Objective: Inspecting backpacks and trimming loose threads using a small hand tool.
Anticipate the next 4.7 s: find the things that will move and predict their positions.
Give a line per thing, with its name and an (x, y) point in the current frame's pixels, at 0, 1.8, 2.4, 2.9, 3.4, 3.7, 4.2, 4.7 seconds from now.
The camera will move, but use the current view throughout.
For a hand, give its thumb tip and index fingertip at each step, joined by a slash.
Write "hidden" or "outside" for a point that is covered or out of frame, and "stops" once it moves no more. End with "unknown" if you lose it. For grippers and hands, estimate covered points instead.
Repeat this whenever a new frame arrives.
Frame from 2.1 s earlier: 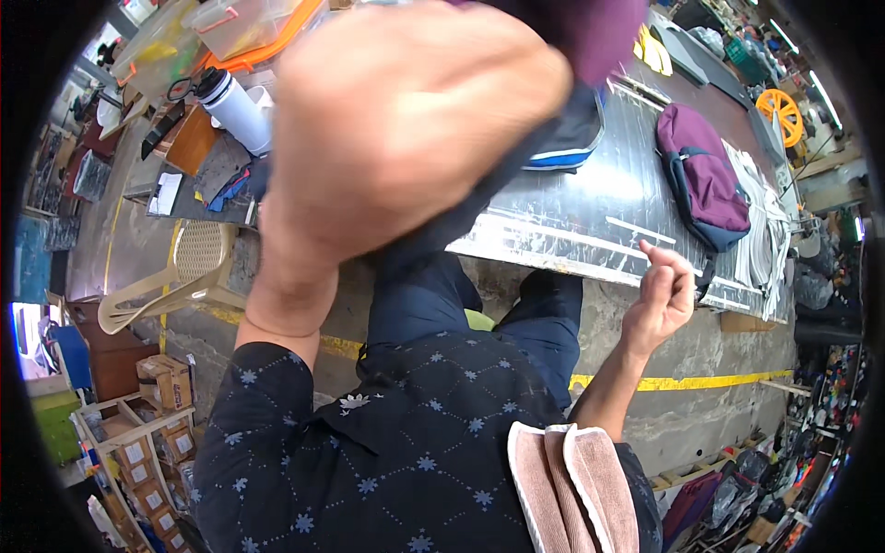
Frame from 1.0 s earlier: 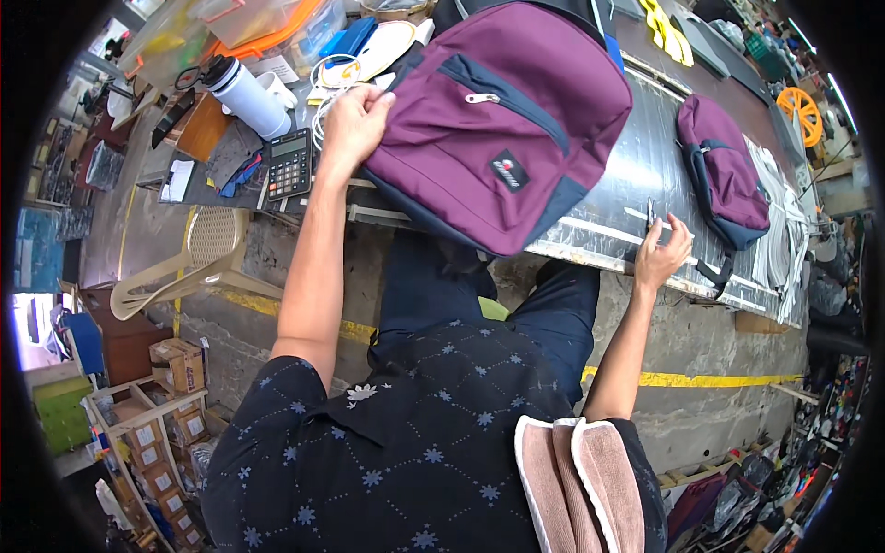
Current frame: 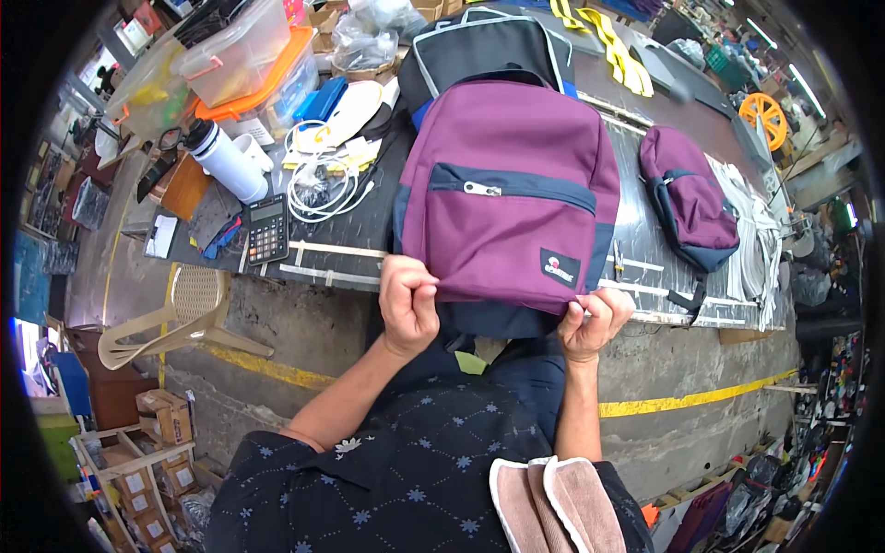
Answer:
purple backpack with navy trim: (509, 200) (780, 151) (704, 197) stops
black and blue inside-out backpack with grey binding: (491, 58) (491, 58) (491, 58) (491, 58) (491, 58) (491, 58) (512, 108) (540, 225)
small thread snips: (617, 261) (617, 261) (617, 261) (617, 261) (617, 261) (617, 261) (631, 259) (659, 295)
left hand: (435, 280)/(427, 282) (469, 275)/(466, 253) (467, 277)/(464, 255) (474, 275)/(470, 253) (475, 275)/(471, 254) (477, 245)/(465, 230) (501, 164)/(486, 166) (500, 79)/(494, 69)
right hand: (565, 295)/(579, 294) (818, 195)/(813, 188) (754, 217)/(752, 208) unknown

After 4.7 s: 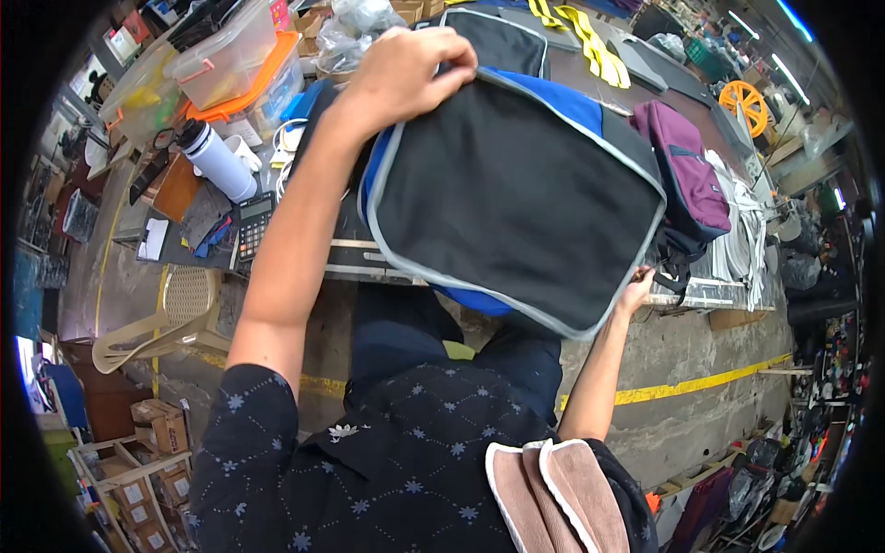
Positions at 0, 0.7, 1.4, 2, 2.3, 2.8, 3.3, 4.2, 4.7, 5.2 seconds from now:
black and blue inside-out backpack with grey binding: (509, 200) (497, 209) (482, 199) (482, 201) (482, 201) (481, 203) (480, 204) (485, 197) stops
small thread snips: (640, 274) (607, 288) (566, 305) (530, 313) (517, 317) (511, 313) (512, 315) (542, 295) (539, 293) (535, 295)
left hand: (465, 71)/(459, 62) (591, 89)/(618, 43) (497, 308)/(501, 269) (499, 286)/(497, 283) (491, 282)/(488, 284) (493, 284)/(491, 284) (492, 282)/(489, 282) (420, 262)/(409, 272) (498, 294)/(501, 274) (493, 267)/(490, 270)
right hand: (655, 269)/(642, 264) (592, 213)/(603, 233) (553, 298)/(544, 305) (522, 315)/(527, 309) (511, 316)/(518, 315) (503, 309)/(512, 313) (504, 309)/(511, 314) (520, 286)/(523, 301) (520, 287)/(518, 296) (519, 290)/(515, 295)

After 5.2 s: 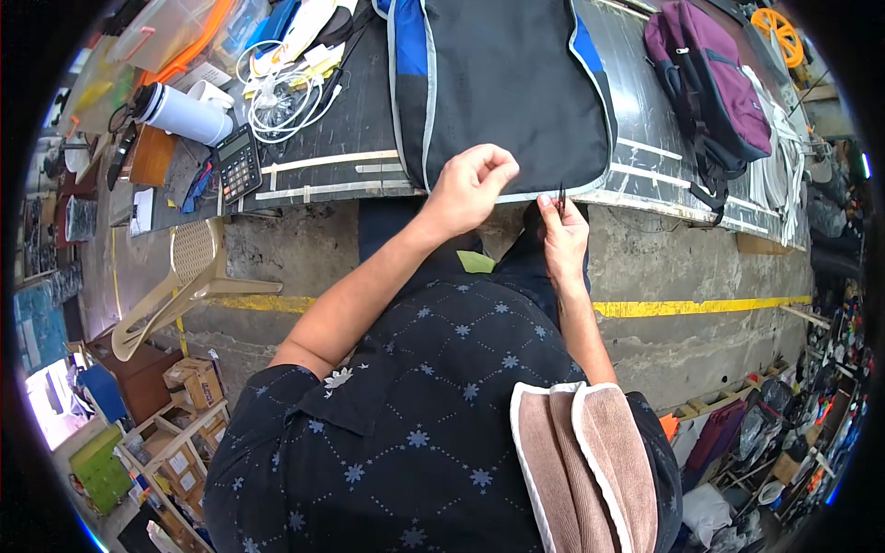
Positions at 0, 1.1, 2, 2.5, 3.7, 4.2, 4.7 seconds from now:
black and blue inside-out backpack with grey binding: (501, 86) (504, 87) (510, 85) (518, 82) (517, 84) stops
small thread snips: (561, 202) (527, 212) (540, 193) (547, 192) (544, 198) (543, 198) (519, 211)
left hand: (512, 170)/(509, 174) (502, 179)/(495, 184) (449, 168)/(440, 195) (467, 176)/(458, 156) (487, 189)/(478, 188) (483, 198)/(476, 193) (466, 178)/(459, 182)
right hand: (543, 196)/(539, 202) (521, 213)/(531, 208) (516, 184)/(515, 197) (525, 186)/(527, 199) (522, 195)/(520, 206) (524, 195)/(520, 204) (508, 212)/(521, 211)

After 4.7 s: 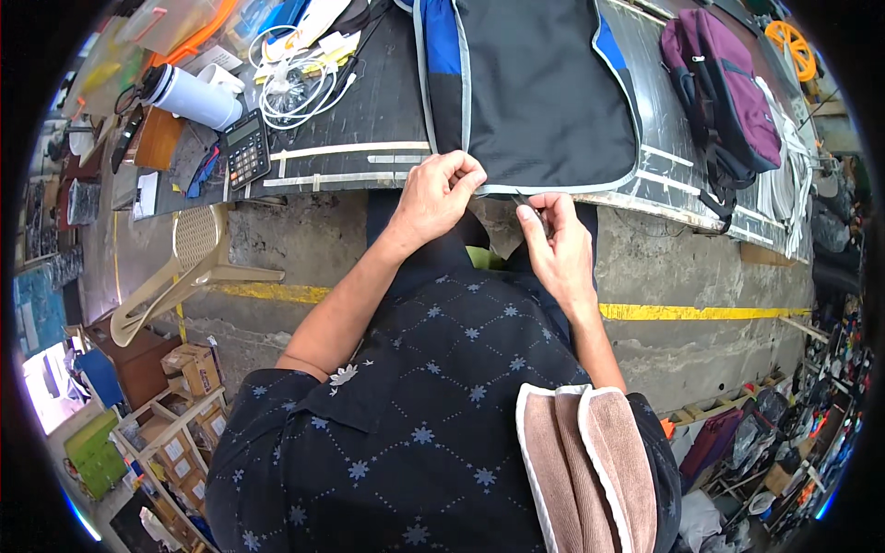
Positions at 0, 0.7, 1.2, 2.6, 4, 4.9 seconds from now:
small thread snips: (532, 209) (509, 197) (508, 197) (542, 195) (552, 214) (558, 208)
left hand: (480, 174)/(472, 177) (485, 179)/(479, 179) (484, 178)/(479, 178) (471, 168)/(471, 189) (463, 190)/(446, 195) (494, 94)/(466, 108)
right hand: (521, 209)/(534, 209) (497, 198)/(517, 200) (496, 199)/(515, 197) (517, 188)/(514, 201) (534, 211)/(543, 184) (555, 205)/(547, 186)

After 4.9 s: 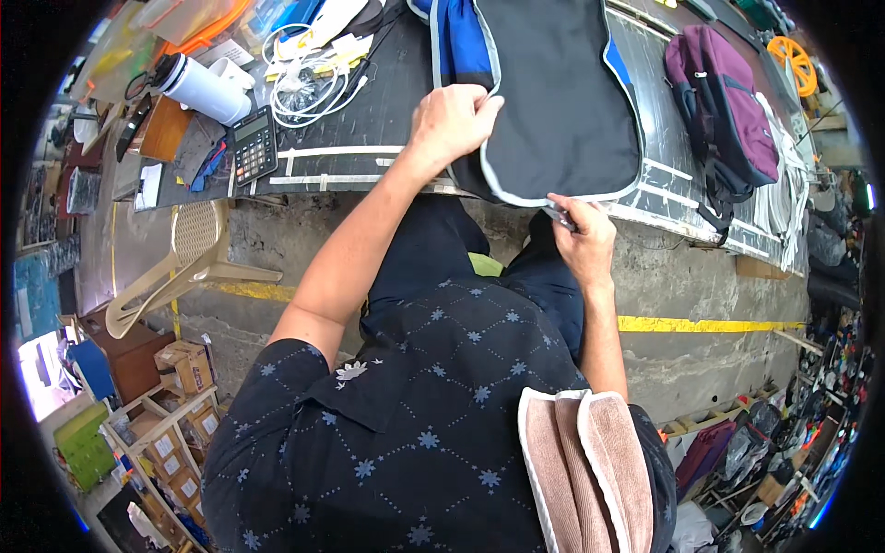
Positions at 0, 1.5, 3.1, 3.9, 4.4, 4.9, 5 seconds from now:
small thread snips: (560, 217) (566, 184) (546, 184) (602, 213) (541, 192) (548, 168) (548, 168)
left hand: (503, 103)/(475, 116) (514, 136)/(509, 139) (502, 133)/(496, 138) (466, 122)/(460, 123) (471, 196)/(472, 187) (493, 180)/(481, 165) (501, 181)/(488, 160)
right hand: (557, 214)/(551, 195) (545, 169)/(544, 175) (542, 179)/(548, 177) (582, 210)/(592, 190) (534, 190)/(534, 178) (531, 162)/(533, 164) (531, 164)/(531, 166)

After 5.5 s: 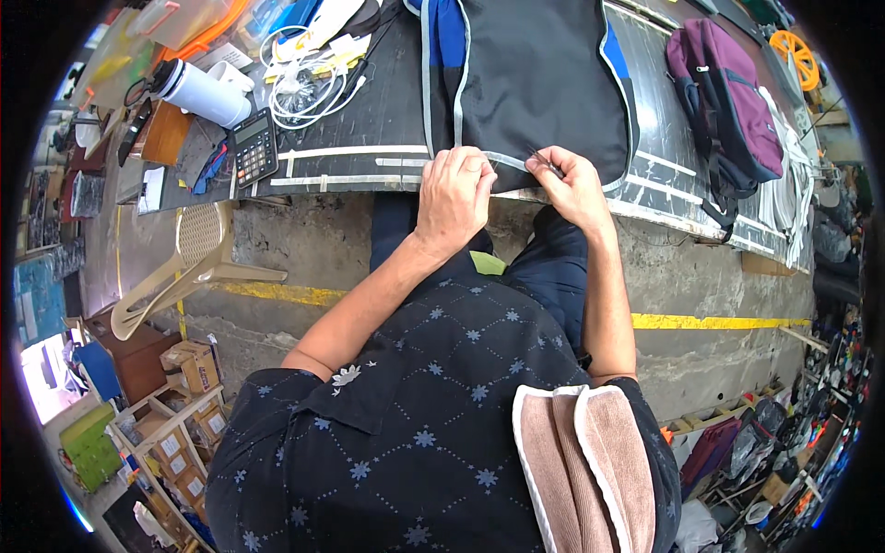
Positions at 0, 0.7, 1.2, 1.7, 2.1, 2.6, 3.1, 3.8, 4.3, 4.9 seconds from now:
small thread snips: (548, 165) (547, 164) (548, 166) (546, 165) (547, 164) (546, 166) (530, 181) (517, 179) (517, 177) (523, 165)
right hand: (530, 161)/(531, 164) (530, 161)/(533, 160) (530, 163)/(533, 163) (529, 164)/(533, 163) (530, 162)/(536, 162) (531, 163)/(538, 163) (526, 185)/(530, 172) (522, 182)/(524, 176) (523, 181)/(525, 175) (512, 166)/(518, 148)

